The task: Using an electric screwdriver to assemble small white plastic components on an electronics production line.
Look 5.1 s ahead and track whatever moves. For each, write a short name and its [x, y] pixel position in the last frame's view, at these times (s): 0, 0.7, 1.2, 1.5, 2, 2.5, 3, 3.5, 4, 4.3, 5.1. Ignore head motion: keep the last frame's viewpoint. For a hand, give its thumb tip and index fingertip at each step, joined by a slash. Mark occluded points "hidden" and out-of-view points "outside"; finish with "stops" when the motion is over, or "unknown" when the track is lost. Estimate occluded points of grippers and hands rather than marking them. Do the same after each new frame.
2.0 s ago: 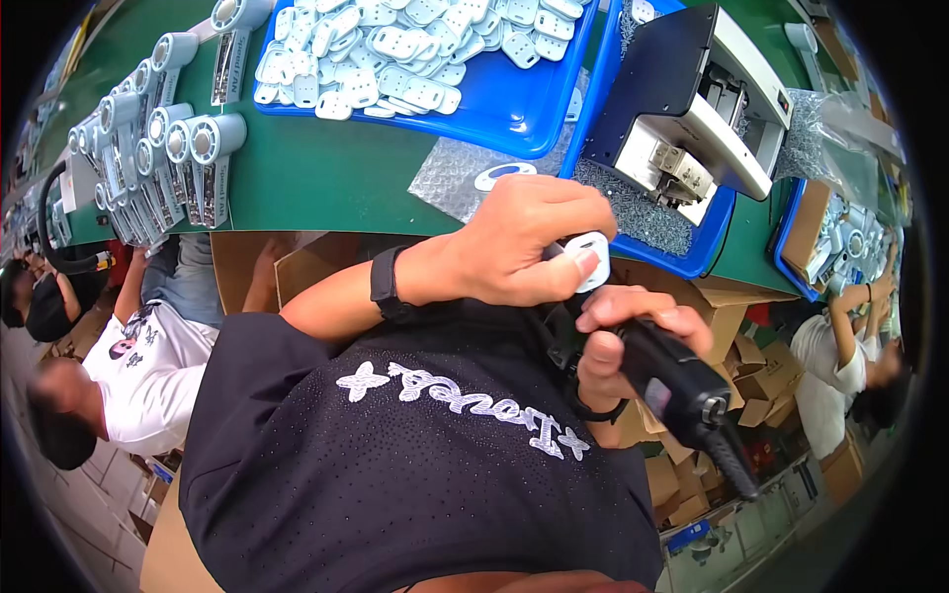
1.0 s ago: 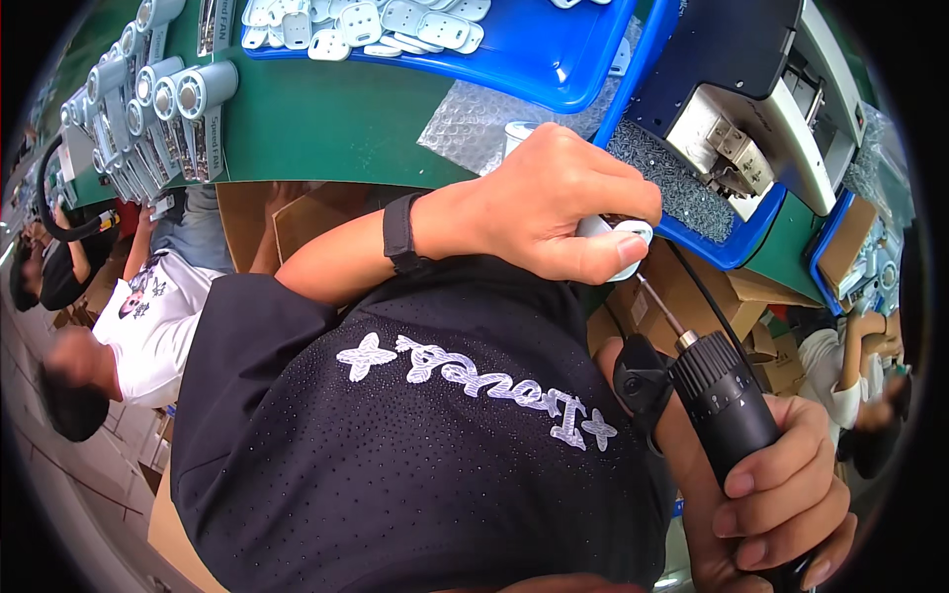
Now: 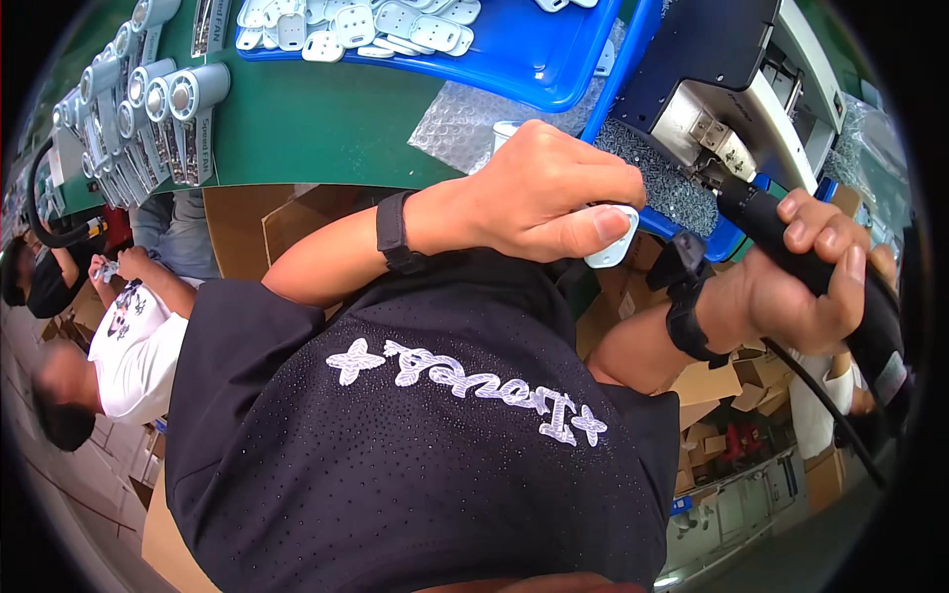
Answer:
black electric screwdriver: [816, 274] [705, 407] [724, 415] [671, 277] [657, 30] outside outside outside [531, 6] [617, 62] [769, 397]
light blue handheld fan: [564, 193] [560, 196] [494, 148] [495, 9] hidden hidden hidden hidden hidden hidden hidden
light blue handheld fan: [194, 116] [194, 116] [194, 116] [194, 116] [194, 116] [232, 119] [291, 175] [404, 171] [371, 219] [436, 210] [544, 193]
small white plastic end cap: [611, 237] [620, 241] [573, 269] hidden hidden hidden hidden hidden hidden hidden hidden
small white plastic end cap: hidden hidden hidden hidden hidden hidden [548, 16] [535, 41] [528, 54] [542, 95] [581, 225]
left hand: [623, 231]/[615, 210] [632, 238]/[618, 213] [531, 332]/[581, 230] unknown
right hand: [853, 284]/[873, 252] [712, 564]/[795, 546] [722, 465]/[788, 432] [606, 221]/[692, 206] [571, 68]/[644, 12] [539, 3]/outside [553, 16]/outside [556, 39]/outside [543, 57]/outside [564, 96]/[626, 41] [748, 448]/[822, 341]

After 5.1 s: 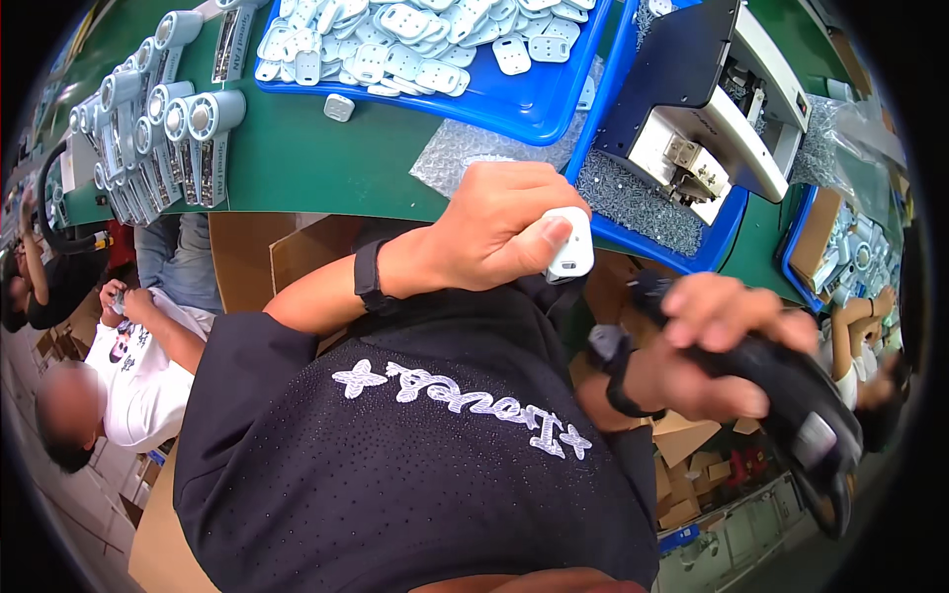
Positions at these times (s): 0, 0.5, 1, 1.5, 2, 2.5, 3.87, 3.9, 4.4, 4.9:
black electric screwdriver: [756, 378] [787, 322] [760, 384] [743, 388] [726, 359] [720, 375] [752, 351] [754, 353] [552, 24] [537, 36]
light blue handheld fan: [534, 215] [538, 218] [533, 207] [535, 210] [534, 206] [542, 210] [517, 211] [512, 212] hidden hidden
small white plastic end cap: [568, 245] [571, 243] [581, 240] [584, 247] [587, 244] [587, 241] [571, 257] [564, 258] hidden hidden
small white plastic end cap: hidden hidden hidden hidden hidden hidden hidden hidden [526, 59] [509, 97]
left hand: [568, 236]/[567, 225] [568, 233]/[569, 213] [588, 236]/[609, 219] [590, 259]/[613, 224] [587, 276]/[608, 225] [581, 292]/[602, 220] [553, 247]/[565, 191] [543, 243]/[556, 195] outside [245, 45]/[204, 21]
right hand: [742, 426]/[801, 319] [812, 341]/[838, 275] [780, 521]/[857, 414] [751, 567]/[850, 457] [745, 512]/[840, 407] [721, 512]/[795, 444] [789, 445]/[826, 343] [795, 434]/[827, 332] [549, 52]/[596, 22] [508, 75]/[538, 40]

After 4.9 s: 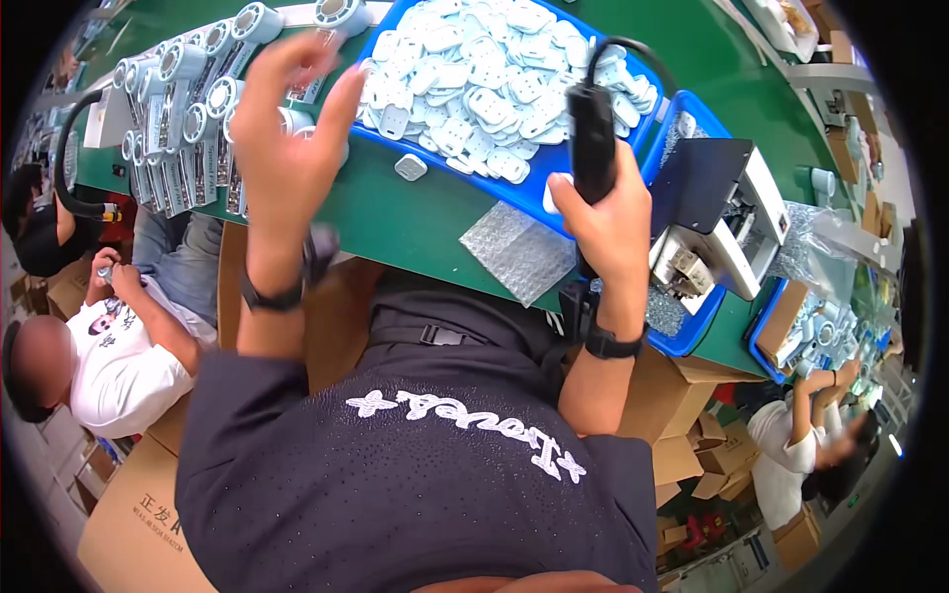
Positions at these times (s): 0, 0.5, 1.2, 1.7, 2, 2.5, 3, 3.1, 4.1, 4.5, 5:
black electric screwdriver: [592, 145] [610, 227] [643, 339] [766, 341] [705, 433] [690, 422] [763, 346] [767, 349] [684, 446] [687, 443] [716, 336]
light blue handheld fan: [311, 179] [304, 183] [553, 299] [556, 311] [556, 309] [554, 309] [561, 307] [558, 309] [561, 308] [559, 306] hidden
small white plastic end cap: [558, 193] [545, 263] [577, 332] [573, 334] [584, 333] [589, 339] [588, 332] [586, 334] [594, 334] [592, 334] hidden
left hand: [361, 82]/[328, 38] [301, 235]/[268, 205] [567, 398]/[594, 312] [566, 379]/[591, 317] [574, 381]/[601, 314] [575, 391]/[605, 319] [573, 388]/[602, 311] [576, 388]/[602, 310] [581, 389]/[608, 313] [581, 389]/[605, 321] [624, 36]/[628, 5]
right hand: [562, 175]/[590, 148] [547, 256]/[578, 210] [574, 329]/[627, 301] [766, 320]/[791, 303] [736, 500]/[786, 458] [695, 510]/[764, 451] [782, 343]/[809, 328] [775, 332]/[802, 317] [680, 519]/[747, 466] [687, 510]/[748, 458] [670, 302]/[717, 270]

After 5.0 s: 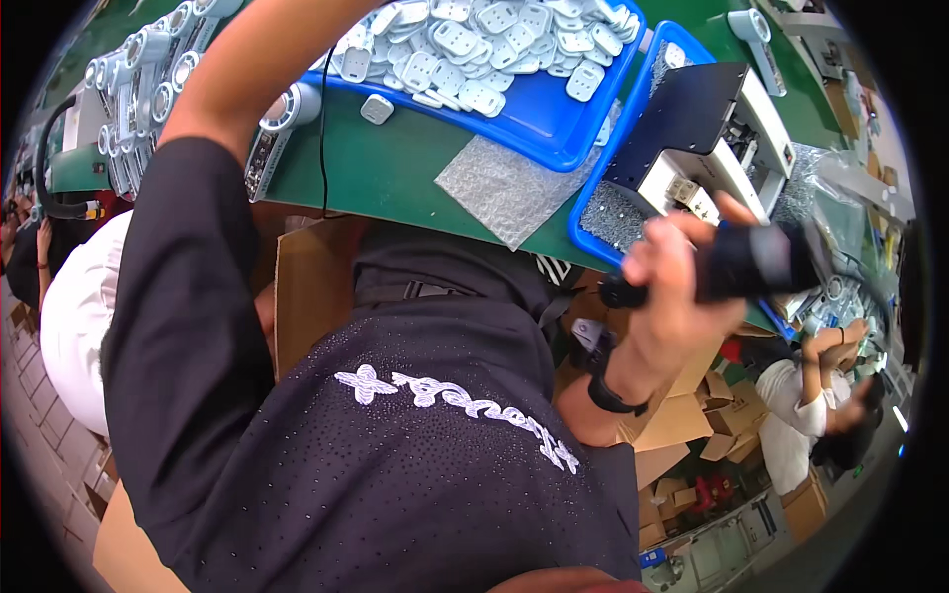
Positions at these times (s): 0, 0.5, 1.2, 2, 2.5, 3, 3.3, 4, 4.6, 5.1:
black electric screwdriver: [727, 267] [551, 45] [596, 78] [647, 261] [761, 293] [724, 375] [723, 374] [763, 382] [783, 304] [769, 293]
light blue handheld fan: [277, 133] [279, 142] [281, 155] [542, 233] [548, 231] stops
small white plastic end cap: hidden hidden [546, 115] [574, 269] [590, 258] stops
left hand: outside outside [280, 193]/[244, 169] [576, 297]/[590, 251] [595, 232]/[597, 237] [607, 236]/[606, 243] [607, 235]/[605, 245] [610, 238]/[607, 242] [604, 232]/[606, 239] [600, 236]/[604, 243]
right hand: [670, 227]/[720, 193] [564, 89]/[585, 53] [554, 104]/[586, 79] [591, 265]/[622, 224] [807, 343]/[802, 245] [794, 514]/[856, 371] [767, 519]/[832, 381] [778, 511]/[823, 390] [817, 415]/[823, 293] [810, 357]/[793, 243]

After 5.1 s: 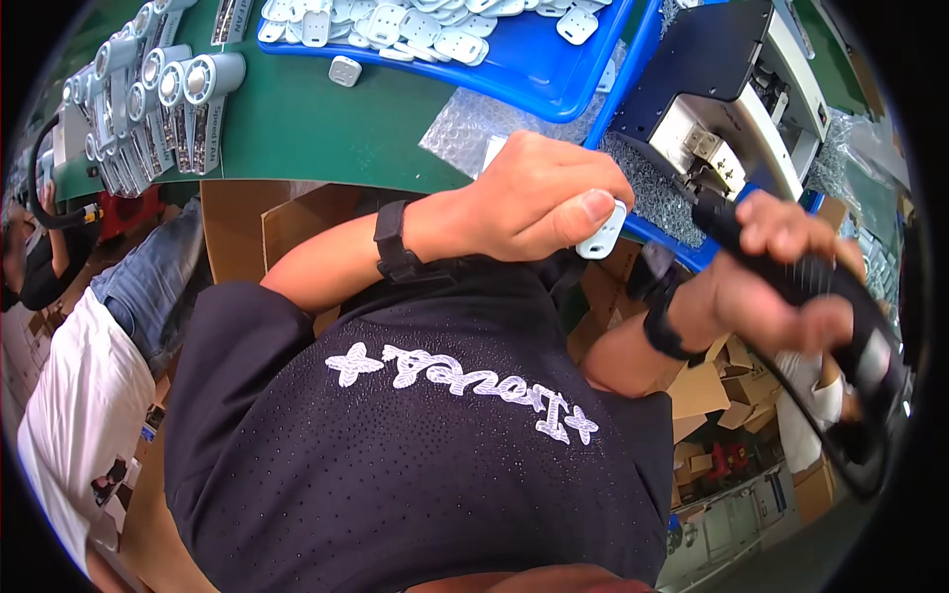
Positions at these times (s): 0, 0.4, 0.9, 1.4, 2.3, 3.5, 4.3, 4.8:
black electric screwdriver: [804, 289] [805, 291] [783, 352] [693, 305] [591, 4] [669, 229] [777, 378] [737, 385]
light blue handheld fan: [549, 190] [546, 197] [545, 202] [545, 204] outside hidden hidden hidden
light blue handheld fan: [205, 105] [205, 105] [205, 105] [205, 105] [205, 105] [510, 200] [568, 217] [572, 219]
small white plastic end cap: hidden hidden hidden hidden [559, 33] [544, 260] [600, 240] [610, 242]
left hand: [603, 204]/[612, 209] [604, 209]/[609, 214] [603, 206]/[615, 210] [589, 252]/[592, 180] outside [514, 281]/[547, 160] [585, 280]/[607, 207] [591, 289]/[613, 216]
right hand: [841, 376]/[835, 231] [847, 377]/[837, 243] [788, 530]/[866, 387] [805, 469]/[864, 327] [567, 46]/[616, 21] [558, 246]/[615, 176] [788, 518]/[846, 376] [677, 471]/[841, 414]

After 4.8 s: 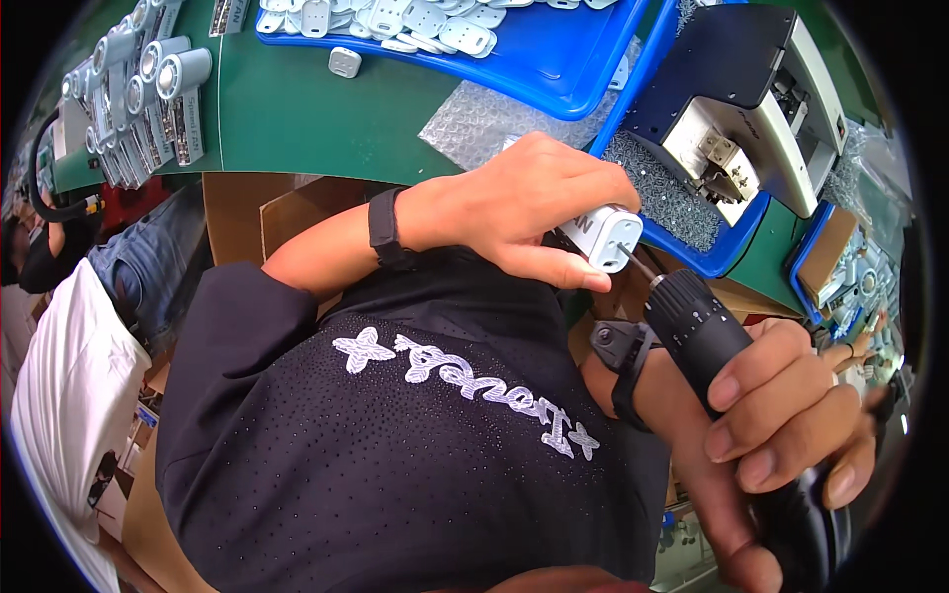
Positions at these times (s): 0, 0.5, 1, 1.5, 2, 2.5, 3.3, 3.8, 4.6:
black electric screwdriver: [741, 408] [822, 336] [783, 410] [780, 378] [804, 349] [790, 375] [782, 368] [750, 365] [325, 128]
light blue handheld fan: [228, 16] [228, 16] [228, 16] [228, 16] [228, 16] hidden hidden hidden outside
small white plastic end cap: [617, 242] [637, 235] [627, 234] [630, 238] [627, 236] [632, 240] [627, 239] hidden hidden
left hand: [595, 290]/[621, 215] [615, 279]/[632, 203] [604, 282]/[625, 206] [608, 284]/[628, 209] [605, 279]/[626, 204] [608, 284]/[629, 210] [620, 262]/[638, 198] unknown
right hand: [673, 490]/[843, 447] [843, 490]/[877, 355] [745, 588]/[843, 473] [767, 580]/[856, 449] [833, 492]/[865, 343] [776, 544]/[864, 434] unknown

